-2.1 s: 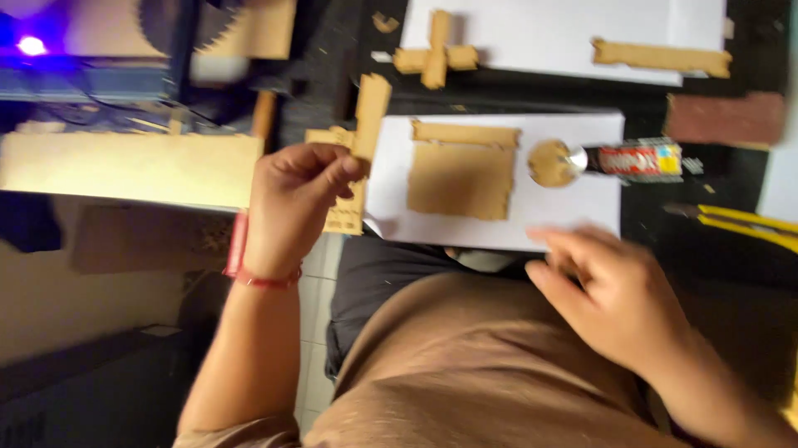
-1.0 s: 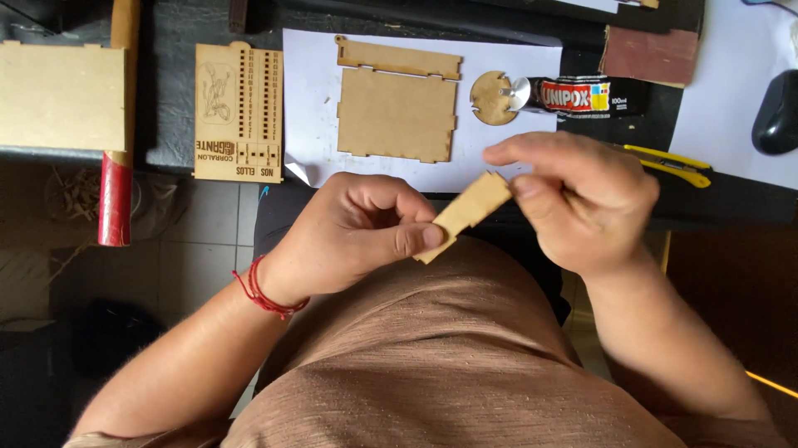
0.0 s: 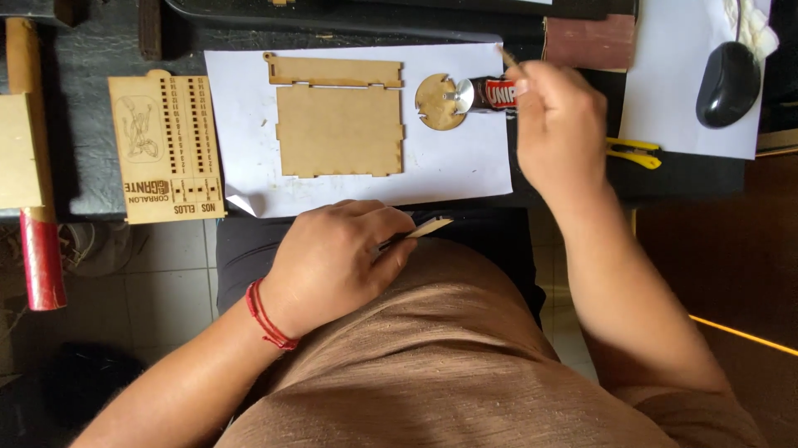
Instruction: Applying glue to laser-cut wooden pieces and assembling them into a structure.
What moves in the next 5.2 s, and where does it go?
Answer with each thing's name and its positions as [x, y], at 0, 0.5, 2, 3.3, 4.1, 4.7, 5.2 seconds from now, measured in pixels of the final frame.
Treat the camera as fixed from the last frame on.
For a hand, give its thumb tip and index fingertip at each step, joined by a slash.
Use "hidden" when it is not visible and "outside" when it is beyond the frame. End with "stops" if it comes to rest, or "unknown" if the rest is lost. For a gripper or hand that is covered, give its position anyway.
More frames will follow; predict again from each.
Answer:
short notched wooden strip: [418, 231] [442, 174] [372, 216] [377, 222] [377, 216] [374, 218] [379, 224]
thin wooden glue applicator stick: [512, 68] [517, 79] [485, 93] [448, 185] [433, 209] [434, 215] [436, 215]
left hand: [410, 240]/[405, 233] [436, 189]/[432, 173] [368, 228]/[360, 248] [373, 232]/[353, 263] [371, 227]/[360, 256] [368, 227]/[358, 261] [373, 233]/[362, 265]
right hand: [526, 83]/[511, 86] [528, 91]/[513, 82] [486, 123]/[491, 111] [445, 180]/[452, 178] [444, 206]/[443, 197] [441, 209]/[442, 200] [446, 205]/[447, 195]

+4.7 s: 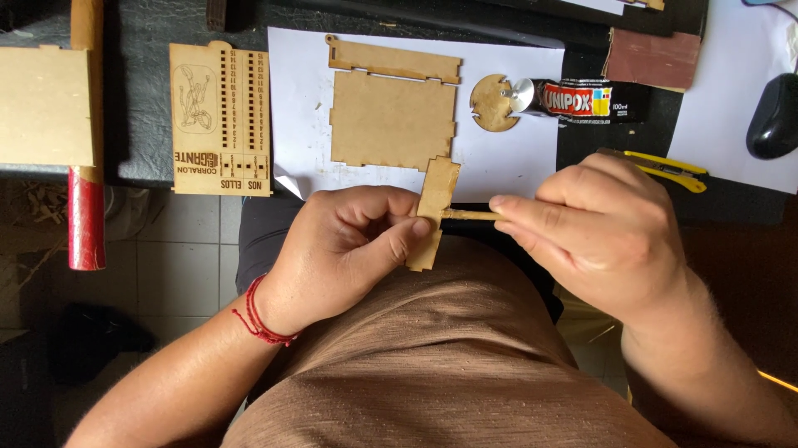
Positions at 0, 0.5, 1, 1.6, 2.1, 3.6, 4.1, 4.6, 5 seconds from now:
short notched wooden strip: [431, 214] [435, 220] [438, 226] [441, 227] [447, 229] [436, 198] [437, 202] [439, 206] [440, 211]
thin wooden glue applicator stick: [486, 217] [488, 216] [512, 180] [514, 180] [516, 185] [534, 243] [534, 256] [524, 265] [516, 280]
left hand: [425, 222]/[410, 255] [429, 228]/[413, 259] [431, 235]/[414, 269] [433, 237]/[413, 275] [439, 240]/[422, 271] [427, 192]/[423, 203] [431, 190]/[423, 205] [437, 194]/[421, 217] [438, 199]/[422, 220]
right hand: [493, 211]/[499, 202] [498, 207]/[504, 198] [523, 172]/[535, 168] [529, 170]/[535, 169] [530, 178]/[542, 175] [552, 237]/[553, 229] [563, 245]/[558, 250] [548, 267]/[557, 267] [537, 280]/[549, 278]

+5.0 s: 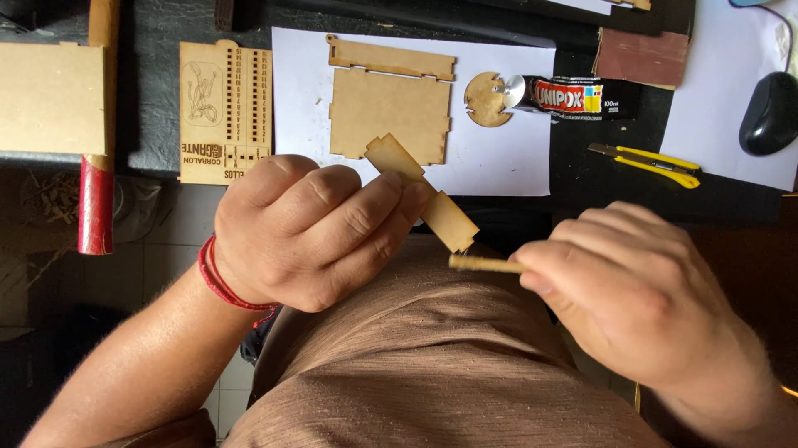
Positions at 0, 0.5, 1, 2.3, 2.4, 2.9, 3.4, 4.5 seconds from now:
short notched wooden strip: [421, 193] [420, 196] [415, 157] [423, 161] [423, 163] [436, 178] [450, 191] [458, 199]
thin wooden glue applicator stick: [499, 265] [515, 270] [503, 252] [494, 247] [503, 241] [512, 235] [511, 220] [516, 240]
left hand: [419, 182]/[404, 202] [419, 186]/[405, 204] [414, 179]/[407, 184] [423, 187]/[414, 193] [423, 186]/[416, 192] [429, 197]/[426, 201] [434, 205]/[440, 208] [445, 216]/[446, 219]
right hand: [518, 265]/[530, 263] [535, 271]/[546, 265] [527, 255]/[525, 247] [522, 254]/[519, 246] [529, 252]/[525, 246] [526, 233]/[528, 222] [527, 207]/[535, 204] [532, 230]/[544, 230]

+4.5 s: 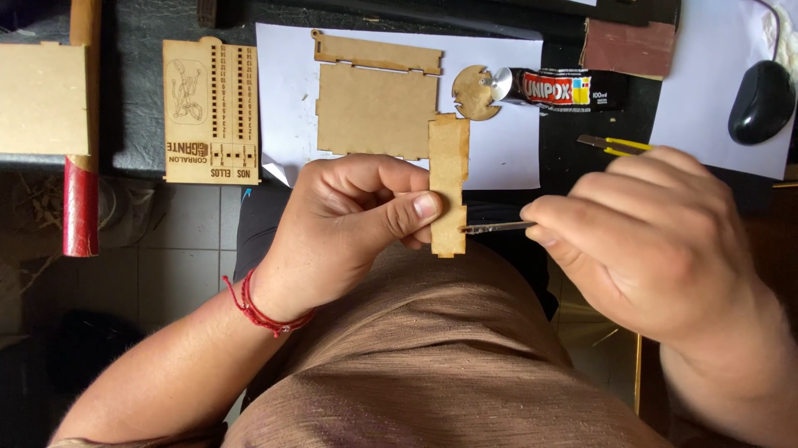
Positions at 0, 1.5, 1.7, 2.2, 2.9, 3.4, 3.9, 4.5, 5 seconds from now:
short notched wooden strip: [448, 185] [450, 188] [453, 190] [453, 192] [456, 199] [455, 201] [468, 210] [467, 209] [477, 222]
thin wooden glue applicator stick: [507, 227] [506, 227] [510, 214] [506, 242] [499, 228] [508, 264] [513, 257] [511, 249] [509, 258]
left hand: [434, 203]/[436, 206] [441, 206]/[438, 211] [442, 206]/[438, 221] [443, 206]/[440, 219] [442, 212]/[445, 219] [444, 208]/[452, 221] [460, 220]/[462, 248] [458, 218]/[450, 246] [467, 236]/[475, 245]
right hand: [523, 216]/[535, 215] [531, 209]/[531, 211] [537, 195]/[537, 200] [530, 227]/[529, 222] [513, 221]/[514, 212] [528, 246]/[530, 245] [537, 238]/[531, 240] [528, 242]/[531, 233] [529, 256]/[529, 258]

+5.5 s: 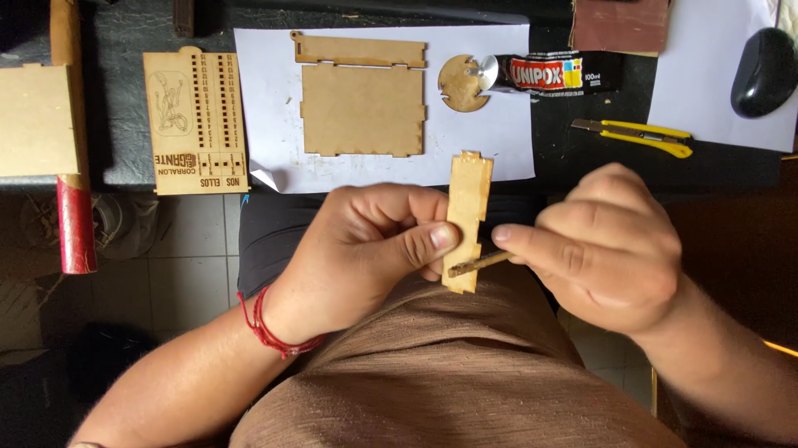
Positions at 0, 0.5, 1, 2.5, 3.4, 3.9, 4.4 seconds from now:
short notched wooden strip: [466, 221] [465, 224] [463, 223] [469, 230] [474, 255] [481, 251] [477, 249]
thin wooden glue applicator stick: [491, 260] [504, 274] [515, 262] [509, 246] [517, 264] [534, 268] [527, 273]
left hand: [454, 233]/[461, 250] [455, 233]/[461, 255] [454, 232]/[458, 256] [461, 240]/[461, 269] [466, 262]/[476, 273] [473, 265]/[474, 270] [470, 261]/[469, 264]
right hand: [507, 241]/[502, 230] [522, 263]/[519, 246] [528, 255]/[532, 244] [527, 229]/[523, 221] [548, 265]/[541, 259] [574, 266]/[577, 252] [562, 263]/[569, 259]

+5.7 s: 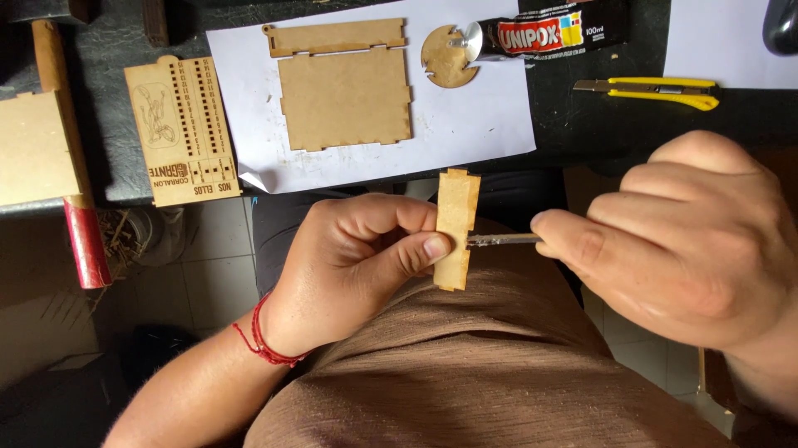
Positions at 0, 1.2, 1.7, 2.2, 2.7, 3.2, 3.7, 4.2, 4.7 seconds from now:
short notched wooden strip: [455, 230] [429, 247] [309, 171] [259, 113] [272, 101] [275, 98] [276, 94] stops
thin wooden glue applicator stick: [514, 239] [683, 297] [507, 120] [468, 105] [509, 108] stops
left hand: [444, 242]/[452, 251] [423, 251]/[440, 272] [304, 195]/[306, 187] [252, 128]/[234, 165] [264, 105]/[259, 139] [270, 106]/[262, 133] [274, 97]/[261, 131] [276, 102]/[256, 134] [283, 105]/[269, 129]
right hand: [538, 217]/[552, 224] [682, 242]/[706, 296] [535, 123]/[523, 116] [478, 141]/[445, 122] [341, 178]/[324, 125] [342, 180]/[318, 117] [341, 164]/[317, 107] [337, 176]/[318, 116] [358, 55]/[338, 35]

